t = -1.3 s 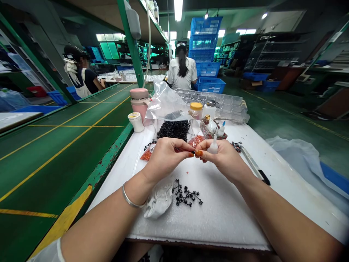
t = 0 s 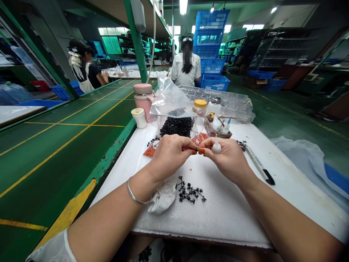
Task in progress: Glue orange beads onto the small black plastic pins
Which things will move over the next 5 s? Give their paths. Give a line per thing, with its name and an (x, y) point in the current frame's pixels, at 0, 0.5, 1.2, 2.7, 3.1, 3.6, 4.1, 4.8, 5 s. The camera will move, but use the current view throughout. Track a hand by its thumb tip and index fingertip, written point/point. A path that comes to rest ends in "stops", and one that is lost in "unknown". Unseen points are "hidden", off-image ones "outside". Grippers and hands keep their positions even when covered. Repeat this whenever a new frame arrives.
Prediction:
left hand: (194, 150)/(199, 149) (195, 150)/(200, 149) (194, 149)/(199, 148) (196, 148)/(198, 147) (201, 147)/(198, 133) stops
right hand: (199, 149)/(201, 153) (196, 148)/(200, 152) (197, 148)/(201, 151) (196, 147)/(198, 150) (202, 145)/(199, 140) (200, 147)/(199, 149) (199, 147)/(197, 143) (200, 146)/(199, 147) (200, 146)/(198, 147)

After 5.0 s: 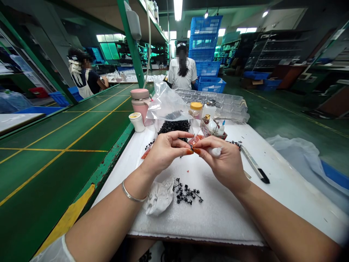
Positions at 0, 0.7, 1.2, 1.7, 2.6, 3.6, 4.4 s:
small white glue bottle with long nozzle: (216, 152) (230, 129) (269, 129) (256, 138) (278, 129) (241, 118) (244, 120)
thin metal needle tool: hidden (217, 124) (228, 123) (213, 140) (234, 124) (224, 116) (225, 123)
right hand: (195, 148)/(193, 149) (217, 128)/(217, 121) (247, 116)/(247, 117) (232, 128)/(230, 129) (255, 116)/(256, 118) (229, 114)/(227, 116) (230, 116)/(229, 119)

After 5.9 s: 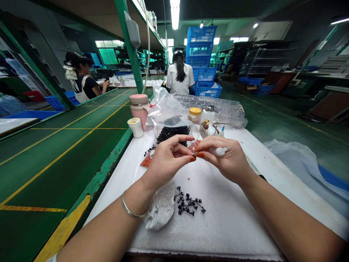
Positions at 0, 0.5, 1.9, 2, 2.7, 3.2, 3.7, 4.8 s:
small white glue bottle with long nozzle: (220, 151) (212, 151) (214, 150) (214, 151) (212, 151) (216, 149) stops
left hand: (198, 157)/(194, 139) (196, 155)/(192, 139) (191, 153)/(192, 137) (191, 154)/(192, 137) (191, 153)/(192, 137) (196, 153)/(189, 137) (193, 152)/(191, 138) (195, 156)/(193, 142)
right hand: (197, 153)/(196, 153) (192, 152)/(192, 154) (194, 150)/(193, 153) (194, 150)/(193, 152) (195, 152)/(192, 153) (194, 150)/(193, 147) (194, 148)/(193, 150) (196, 146)/(193, 146)

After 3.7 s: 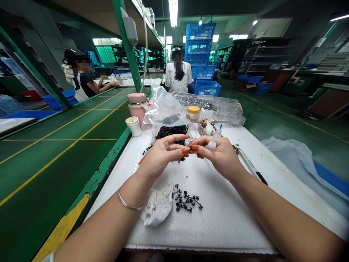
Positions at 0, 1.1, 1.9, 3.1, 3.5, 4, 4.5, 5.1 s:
left hand: (190, 151)/(189, 137) (193, 154)/(191, 140) (190, 147)/(188, 138) (189, 146)/(187, 137) (189, 146)/(187, 135) (191, 148)/(190, 137) (186, 139)/(189, 139) (190, 149)/(190, 141)
right hand: (192, 146)/(191, 148) (193, 144)/(190, 144) (187, 152)/(188, 156) (188, 148)/(188, 145) (189, 149)/(188, 145) (190, 147)/(189, 143) (195, 144)/(194, 139) (195, 144)/(194, 140)

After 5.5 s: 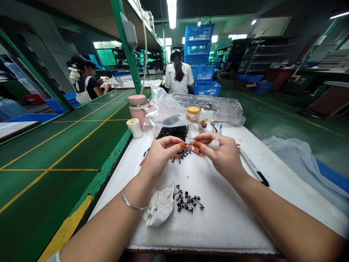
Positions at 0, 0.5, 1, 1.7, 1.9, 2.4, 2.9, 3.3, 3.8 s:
small white glue bottle with long nozzle: (214, 144) (216, 142) (214, 143) (211, 145) (211, 145) (213, 145) (214, 144) (230, 138) (243, 137)
small black plastic pin: (189, 144) (190, 143) (190, 145) (189, 144) (189, 144) (191, 145) (191, 146) (205, 143) (232, 148)
right hand: (195, 143)/(194, 141) (196, 142)/(196, 139) (195, 143)/(194, 142) (195, 142)/(194, 144) (195, 141)/(194, 144) (196, 143)/(193, 144) (198, 143)/(195, 143) (213, 138)/(211, 141) (235, 145)/(233, 147)

